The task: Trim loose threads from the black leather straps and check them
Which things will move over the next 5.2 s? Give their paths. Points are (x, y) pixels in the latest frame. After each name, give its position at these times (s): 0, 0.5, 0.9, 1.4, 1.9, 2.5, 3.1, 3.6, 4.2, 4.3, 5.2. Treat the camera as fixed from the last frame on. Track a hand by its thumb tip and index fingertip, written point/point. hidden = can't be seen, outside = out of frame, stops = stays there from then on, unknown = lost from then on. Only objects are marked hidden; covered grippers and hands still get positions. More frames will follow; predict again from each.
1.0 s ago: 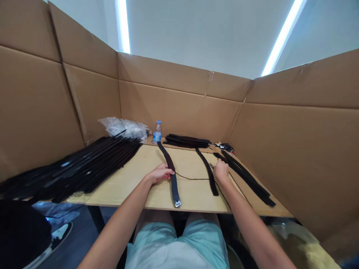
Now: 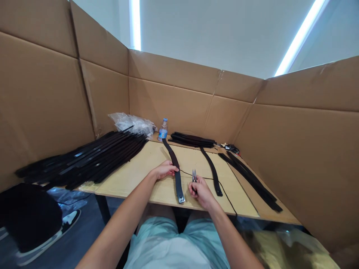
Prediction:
black strap with cord-wrapped middle: (176, 164) (175, 163) (175, 162) (175, 162) (175, 162) (174, 161) (173, 162) (173, 163) (174, 162) (174, 161) (185, 144)
small thread snips: (194, 178) (185, 178) (183, 179) hidden hidden hidden hidden (185, 168) (197, 161) (194, 163) (201, 143)
thin black cord: (206, 178) (206, 178) (206, 178) (206, 178) (206, 178) (206, 178) (206, 178) (206, 178) (191, 174) (187, 164) (187, 164)
left hand: (179, 166)/(181, 166) (179, 165)/(180, 165) (178, 163)/(180, 163) (177, 163)/(179, 163) (178, 163)/(179, 163) (177, 162)/(179, 162) (177, 163)/(179, 163) (177, 162)/(179, 163) (179, 166)/(178, 164) (180, 168)/(179, 164) (192, 152)/(191, 147)
right hand: (188, 183)/(190, 181) (183, 172)/(180, 182) (179, 170)/(178, 178) (177, 168)/(177, 173) (176, 168)/(177, 172) (176, 168)/(177, 171) (176, 167)/(176, 170) (177, 167)/(177, 170) (185, 163)/(194, 165) (181, 166)/(191, 166) (190, 148)/(196, 151)

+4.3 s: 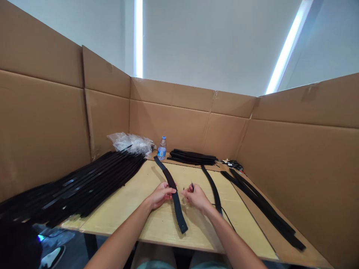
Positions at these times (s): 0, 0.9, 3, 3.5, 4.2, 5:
black strap with cord-wrapped middle: (172, 185) (183, 164) (164, 181) (165, 185) (173, 186) (174, 184)
small thread snips: (192, 188) (199, 167) hidden hidden (193, 187) (192, 184)
left hand: (178, 193)/(177, 188) (191, 173)/(190, 168) unknown
right hand: (180, 191)/(190, 190) (189, 168)/(195, 171) (183, 186)/(187, 190) (183, 188)/(188, 192) (188, 185)/(188, 187) (189, 181)/(190, 184)

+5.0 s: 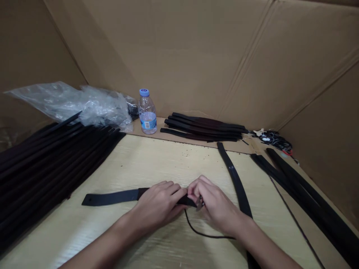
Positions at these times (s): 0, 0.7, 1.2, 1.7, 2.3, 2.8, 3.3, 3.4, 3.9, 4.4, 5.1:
black strap with cord-wrapped middle: (163, 196) (154, 189) (154, 191) (154, 191) (154, 191) (155, 192) stops
small thread snips: (200, 203) (193, 185) (190, 189) (190, 189) (190, 191) (191, 191) (190, 191) (191, 191) (190, 191) (189, 191) (193, 190)
left hand: (186, 204)/(186, 198) (178, 192)/(177, 183) (178, 192)/(177, 186) (178, 193)/(177, 186) (178, 193)/(177, 186) (181, 194)/(179, 187) (180, 195)/(177, 189) stops
right hand: (194, 194)/(195, 202) (195, 191)/(190, 177) (193, 193)/(188, 185) (193, 194)/(187, 185) (193, 194)/(187, 187) (193, 193)/(188, 190) (193, 193)/(189, 191) (193, 193)/(189, 190) (192, 194)/(187, 191) (190, 193)/(187, 193) (195, 192)/(192, 190)

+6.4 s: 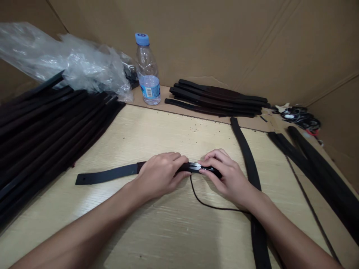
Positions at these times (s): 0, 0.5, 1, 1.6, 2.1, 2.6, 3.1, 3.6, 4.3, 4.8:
left hand: (189, 172)/(187, 166) (189, 172)/(186, 165) (189, 172)/(186, 165) (189, 173)/(187, 166) (189, 172)/(187, 165) (188, 172)/(188, 155) (189, 172)/(187, 159) stops

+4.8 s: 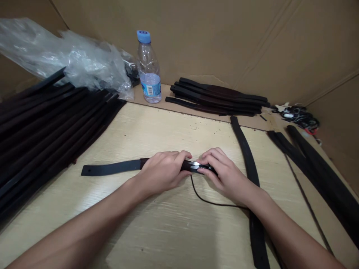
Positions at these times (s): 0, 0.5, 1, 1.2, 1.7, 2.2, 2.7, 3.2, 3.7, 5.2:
left hand: (190, 171)/(188, 159) (189, 172)/(189, 159) (189, 171)/(189, 160) (190, 171)/(190, 159) (189, 171)/(188, 160) (189, 171)/(189, 160) (189, 172)/(189, 161) (189, 172)/(190, 161) (192, 175)/(191, 162) (158, 77)/(137, 53)

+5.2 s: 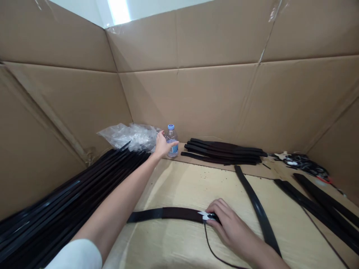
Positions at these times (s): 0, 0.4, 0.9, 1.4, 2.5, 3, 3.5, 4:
small thread snips: (209, 216) (208, 216) (210, 216) (210, 215) (222, 210) (209, 200) (229, 193) (278, 200)
left hand: (177, 143)/(167, 132) (174, 138)/(166, 131) (175, 141)/(167, 132) (201, 224)/(198, 206) (200, 218)/(203, 214) (200, 218)/(201, 218) (198, 217)/(202, 216) (182, 213)/(189, 208)
right hand: (209, 218)/(206, 217) (209, 218)/(206, 217) (209, 218)/(206, 216) (210, 218)/(207, 215) (216, 199)/(213, 201) (210, 200)/(207, 198) (226, 193)/(226, 192) (275, 200)/(280, 209)

